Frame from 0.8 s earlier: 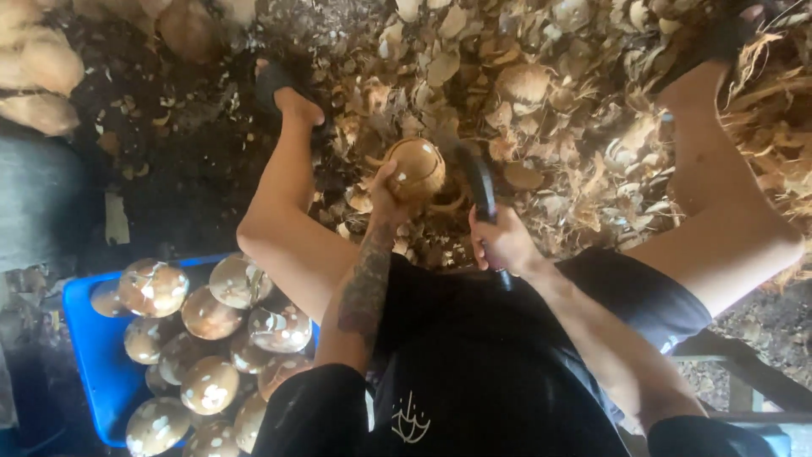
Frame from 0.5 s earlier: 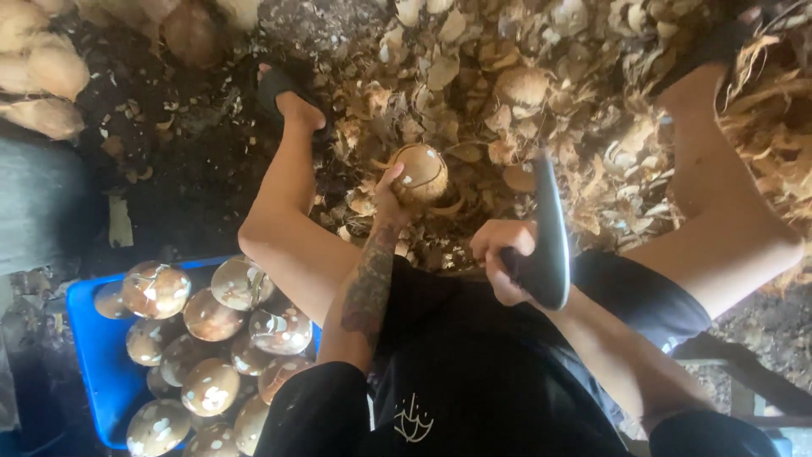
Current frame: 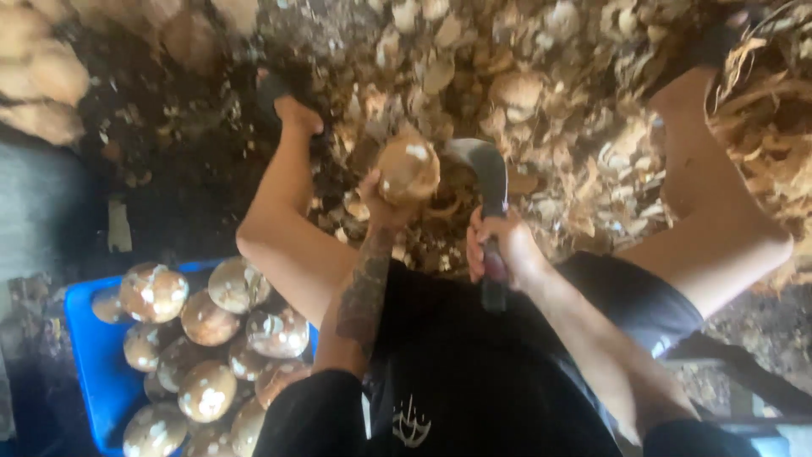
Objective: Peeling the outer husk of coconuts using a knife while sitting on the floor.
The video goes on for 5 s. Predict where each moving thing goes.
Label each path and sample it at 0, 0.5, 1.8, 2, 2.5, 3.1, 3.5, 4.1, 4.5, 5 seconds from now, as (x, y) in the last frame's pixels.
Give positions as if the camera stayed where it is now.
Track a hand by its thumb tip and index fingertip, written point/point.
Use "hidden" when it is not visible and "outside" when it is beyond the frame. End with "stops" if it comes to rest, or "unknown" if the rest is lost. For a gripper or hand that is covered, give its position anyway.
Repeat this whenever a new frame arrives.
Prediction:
partly shelled brown coconut: (407, 170) (410, 184) (406, 186) (409, 184) (403, 186) (407, 188) (409, 179) (416, 189) (403, 177) (395, 173)
curved machete knife: (492, 197) (470, 221) (465, 228) (470, 202) (472, 215) (481, 203) (465, 221) (456, 209) (483, 197) (504, 197)
left hand: (373, 168)/(402, 162) (384, 167)/(403, 169) (390, 162)/(394, 155) (372, 162)/(408, 174) (368, 165)/(401, 165) (378, 166)/(404, 164) (375, 161)/(408, 160) (390, 159)/(411, 165) (366, 161)/(394, 152) (375, 162)/(401, 155)
right hand: (477, 245)/(485, 241) (474, 263)/(474, 265) (461, 260)/(466, 257) (477, 255)/(475, 254) (472, 260)/(475, 253) (484, 255)/(491, 241) (471, 261)/(475, 254) (467, 266)/(470, 254) (462, 276)/(467, 262) (501, 241)/(496, 241)

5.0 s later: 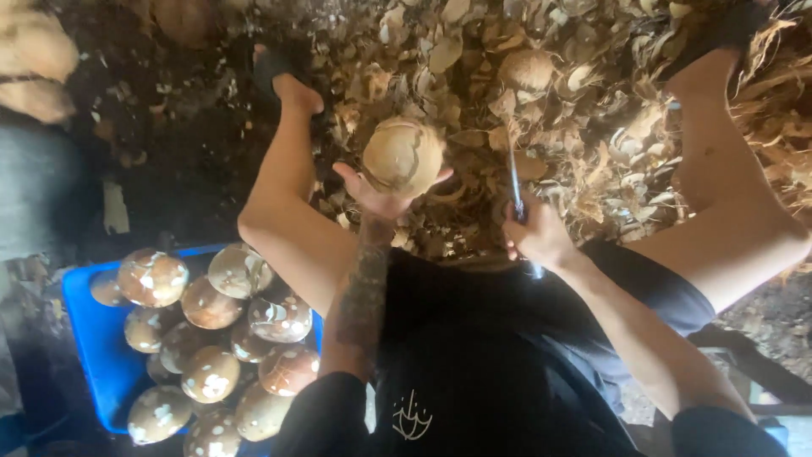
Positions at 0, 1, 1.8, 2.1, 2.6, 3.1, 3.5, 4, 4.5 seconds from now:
partly shelled brown coconut: (402, 156) (415, 159) (410, 167) (413, 164) (408, 160) (411, 154) (424, 170) (416, 160) (416, 150)
curved machete knife: (515, 184) (473, 190) (483, 181) (466, 201) (450, 221) (503, 155) (481, 200) (463, 201) (457, 199)
left hand: (382, 145)/(408, 137) (387, 144)/(410, 140) (381, 136)/(410, 133) (381, 145)/(411, 143) (380, 142)/(413, 144) (370, 145)/(392, 128) (395, 152)/(421, 132) (387, 151)/(412, 140) (393, 155)/(410, 147)
right hand: (511, 229)/(505, 230) (488, 237)/(491, 233) (491, 242)/(494, 243) (488, 252)/(484, 245) (480, 264)/(474, 255) (499, 232)/(496, 233) (485, 245)/(491, 231) (475, 252)/(476, 252) (458, 256)/(463, 252)

